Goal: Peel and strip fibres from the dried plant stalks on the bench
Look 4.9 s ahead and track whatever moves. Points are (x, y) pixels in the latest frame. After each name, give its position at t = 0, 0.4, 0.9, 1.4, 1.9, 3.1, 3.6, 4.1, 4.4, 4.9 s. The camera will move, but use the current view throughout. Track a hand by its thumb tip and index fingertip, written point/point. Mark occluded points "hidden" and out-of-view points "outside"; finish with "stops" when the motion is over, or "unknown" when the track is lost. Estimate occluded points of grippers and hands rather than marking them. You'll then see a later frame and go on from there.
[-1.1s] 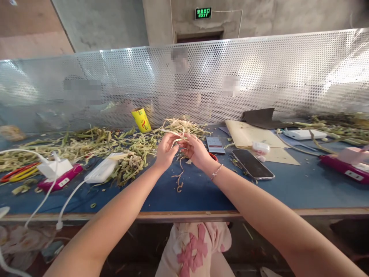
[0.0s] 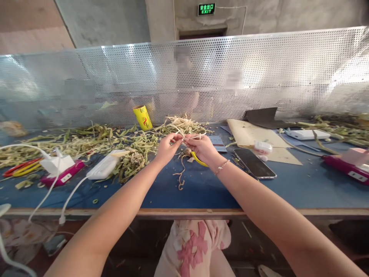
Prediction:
pale dried plant stalk strip: (184, 138) (184, 139) (184, 141) (184, 142) (193, 138) (189, 139) (188, 140) (186, 134) (184, 137) (184, 140)
left hand: (182, 140)/(182, 139) (184, 142)/(181, 143) (184, 144)/(182, 145) (187, 145)/(186, 145) (201, 154)/(204, 153) unknown

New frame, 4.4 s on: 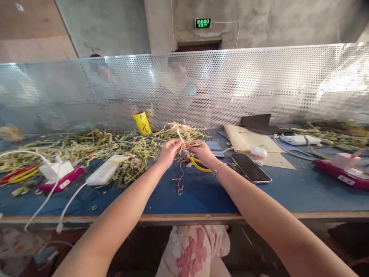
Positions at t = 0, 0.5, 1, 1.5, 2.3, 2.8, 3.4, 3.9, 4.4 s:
left hand: (183, 142)/(183, 142) (186, 146)/(184, 144) (187, 145)/(186, 144) (191, 146)/(189, 151) (182, 142)/(179, 147) (183, 144)/(180, 148) (183, 144)/(179, 149) (185, 146)/(180, 149) (187, 151)/(186, 150)

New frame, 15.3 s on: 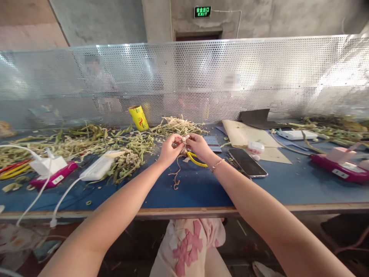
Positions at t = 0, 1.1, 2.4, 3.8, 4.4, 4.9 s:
left hand: (183, 144)/(183, 141) (186, 143)/(182, 145) (184, 141)/(179, 143) (183, 143)/(180, 140) (189, 147)/(183, 139) (188, 150)/(184, 138)

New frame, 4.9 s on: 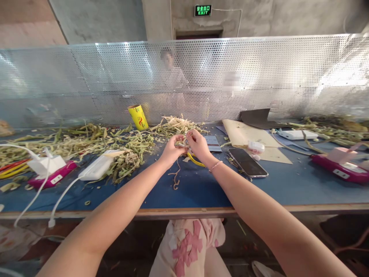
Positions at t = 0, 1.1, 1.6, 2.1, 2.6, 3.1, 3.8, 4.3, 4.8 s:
left hand: (188, 150)/(184, 138) (186, 146)/(183, 134) (186, 145)/(181, 135) (187, 148)/(184, 135) (189, 150)/(187, 137) (189, 149)/(186, 136) (187, 145)/(182, 135) (182, 140)/(176, 135) (179, 135)/(178, 139)
right hand: (187, 135)/(187, 138) (186, 136)/(188, 142) (184, 139)/(185, 142) (185, 138)/(187, 140) (188, 131)/(189, 133) (193, 128)/(196, 133) (184, 138)/(186, 142) (188, 133)/(187, 137) (184, 135)/(184, 140)

